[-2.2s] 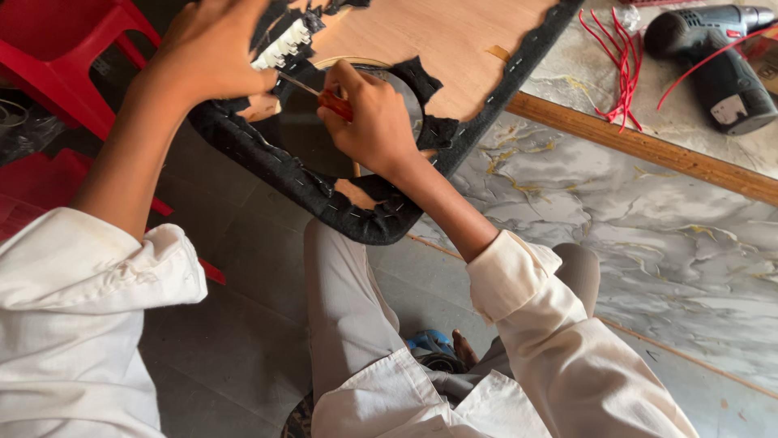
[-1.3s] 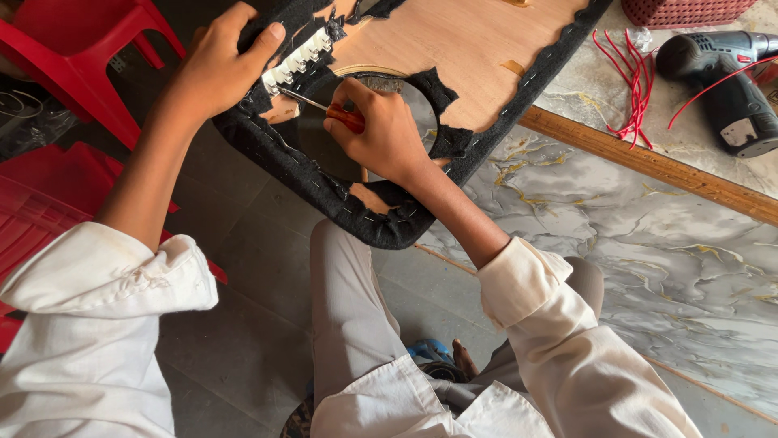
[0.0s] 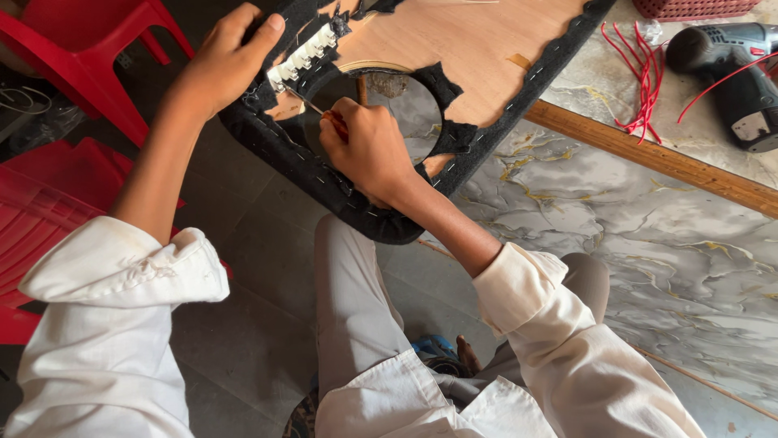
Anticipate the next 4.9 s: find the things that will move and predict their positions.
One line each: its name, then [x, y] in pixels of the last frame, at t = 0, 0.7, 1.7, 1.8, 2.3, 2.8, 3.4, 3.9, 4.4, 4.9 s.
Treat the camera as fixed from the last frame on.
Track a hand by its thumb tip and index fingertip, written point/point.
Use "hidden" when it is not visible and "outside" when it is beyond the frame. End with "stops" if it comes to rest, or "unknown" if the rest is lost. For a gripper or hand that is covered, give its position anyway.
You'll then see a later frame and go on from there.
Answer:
orange-handled screwdriver: [329, 117] [329, 119] [313, 105] [321, 116] [315, 114] [319, 116] [313, 106] [318, 113] stops
left hand: [277, 23]/[270, 43] [276, 21]/[276, 10] [275, 20]/[269, 6] [275, 21]/[281, 18] [276, 87]/[277, 58] [280, 92]/[277, 76] [282, 100]/[280, 80] [283, 109]/[276, 78] [276, 98]/[277, 78] [276, 97]/[274, 79]
right hand: [324, 122]/[336, 119] [322, 122]/[335, 120] [336, 130]/[332, 107] [315, 127]/[336, 111] [315, 126]/[326, 100] [319, 128]/[318, 104] [320, 109]/[339, 79] [326, 109]/[337, 97] [324, 104]/[342, 64] [322, 109]/[332, 67]

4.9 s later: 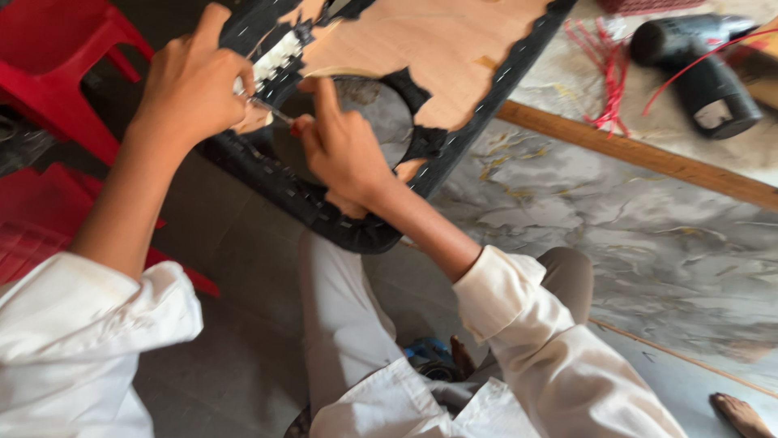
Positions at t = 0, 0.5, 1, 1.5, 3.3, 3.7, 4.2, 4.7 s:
orange-handled screwdriver: [295, 125] [298, 128] [308, 119] [467, 59] stops
red and blue wire stripper: hidden hidden hidden hidden hidden [621, 56] [542, 313] [525, 319]
left hand: [248, 108]/[245, 90] [232, 100]/[245, 90] [256, 119]/[247, 91] [260, 128]/[248, 99] [262, 112]/[238, 102] [260, 76]/[246, 70] [576, 111]/[580, 112] [624, 122]/[636, 123]
right hand: [297, 119]/[303, 75] [294, 145]/[301, 128] [305, 133]/[311, 112] [457, 62]/[472, 50] unknown

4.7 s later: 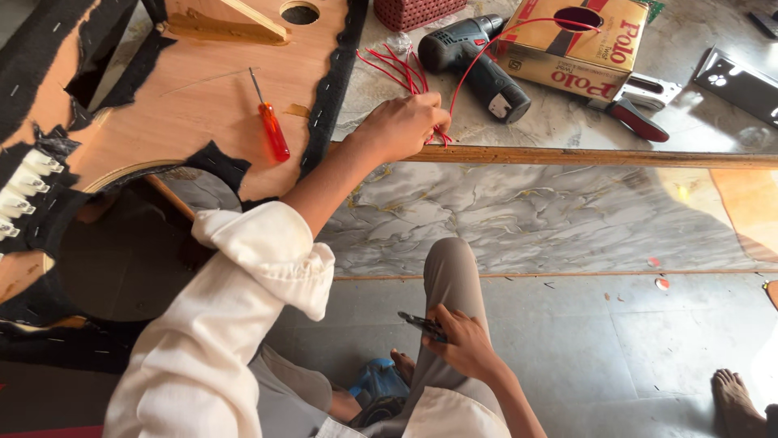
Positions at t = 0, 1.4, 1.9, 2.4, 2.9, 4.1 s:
red and blue wire stripper: [425, 326] [453, 301] [349, 84] [318, 87] stops
short red wire: hidden hidden [312, 63] [281, 63] [283, 66] [283, 75]
left hand: [431, 131]/[440, 129] [375, 4]/outside [305, 61]/[301, 66] [291, 50]/[288, 58] [297, 55]/[296, 59] [305, 51]/[301, 64]
right hand: [427, 339]/[433, 323] [450, 309]/[441, 303] [348, 108]/[346, 106] [321, 115]/[320, 102] [322, 113]/[325, 108] [320, 99]/[317, 104]

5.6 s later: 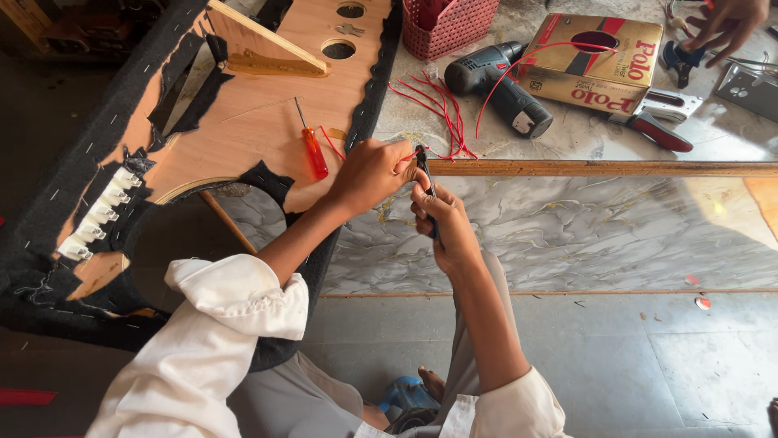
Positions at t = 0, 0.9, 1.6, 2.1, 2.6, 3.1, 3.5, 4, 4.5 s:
red and blue wire stripper: [428, 185] [388, 108] stops
short red wire: [344, 156] [312, 139] [301, 121] [300, 159] [292, 145] [304, 171] stops
left hand: [416, 165]/[394, 167] [370, 104]/[369, 113] [370, 104]/[369, 104] [386, 114]/[380, 110] [369, 105]/[362, 110] [373, 116]/[368, 119] [368, 116]/[364, 122] [372, 118]/[363, 126] [377, 120]/[369, 124]
right hand: [418, 189]/[415, 186] [378, 102]/[400, 72] [387, 95]/[389, 99] [395, 97]/[399, 102] [387, 103]/[388, 106] [389, 109]/[396, 112] [387, 108]/[381, 112] [381, 116]/[382, 123] [384, 117]/[387, 119]

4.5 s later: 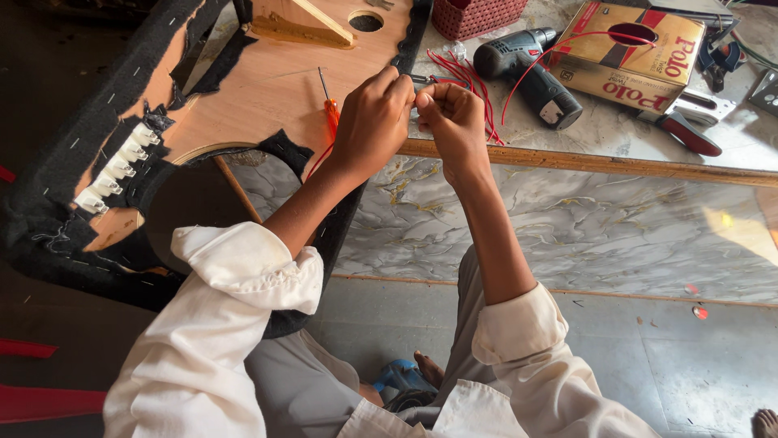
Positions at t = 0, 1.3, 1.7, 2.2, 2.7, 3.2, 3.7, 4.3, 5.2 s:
red and blue wire stripper: [424, 83] [424, 83] [424, 83] [424, 83] [424, 83] [424, 83] [424, 83] [415, 80] [575, 189]
short red wire: [331, 147] [323, 153] [319, 155] [323, 156] [325, 157] [334, 152] [352, 146] [369, 139] [420, 98]
left hand: [410, 97]/[402, 101] [415, 102]/[410, 104] [416, 103]/[409, 104] [413, 105]/[407, 107] [411, 111]/[410, 111] [418, 118]/[418, 106] [380, 98]/[392, 78] [374, 80]/[363, 70] [482, 127]/[478, 122]
right hand: [416, 96]/[418, 98] [429, 97]/[435, 97] [433, 97]/[429, 101] [429, 100]/[425, 108] [426, 103]/[424, 112] [427, 110]/[425, 118] [453, 78]/[453, 86] [419, 103]/[416, 68] [560, 185]/[552, 148]

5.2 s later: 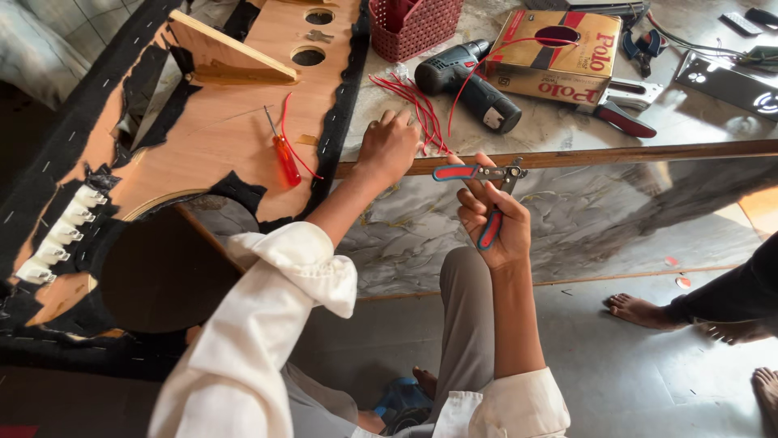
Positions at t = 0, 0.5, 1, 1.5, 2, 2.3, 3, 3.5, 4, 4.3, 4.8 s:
red and blue wire stripper: [486, 191] [484, 193] [460, 202] [424, 205] [414, 203] [414, 205] [409, 205] [410, 184] [382, 163] [387, 144] [390, 107]
short red wire: [413, 107] [417, 14] [358, 102] [345, 211] [352, 218] [354, 218] [355, 233] [333, 234] [323, 221] [313, 223] [315, 209]
left hand: [418, 139]/[415, 135] [348, 1]/[348, 10] [342, 37]/[345, 57] [398, 161]/[396, 161] [406, 179]/[399, 175] [404, 177]/[396, 173] [401, 180]/[395, 178] [410, 181]/[385, 169] [368, 143]/[348, 156] [362, 130]/[335, 148] [337, 109]/[339, 125]
right hand: [492, 185]/[480, 151] [486, 188]/[471, 160] [466, 193]/[447, 169] [419, 211]/[414, 201] [409, 210]/[410, 206] [407, 209]/[419, 198] [406, 205]/[422, 196] [400, 191]/[414, 176] [369, 172]/[373, 167] [381, 135]/[375, 144] [415, 93]/[422, 91]

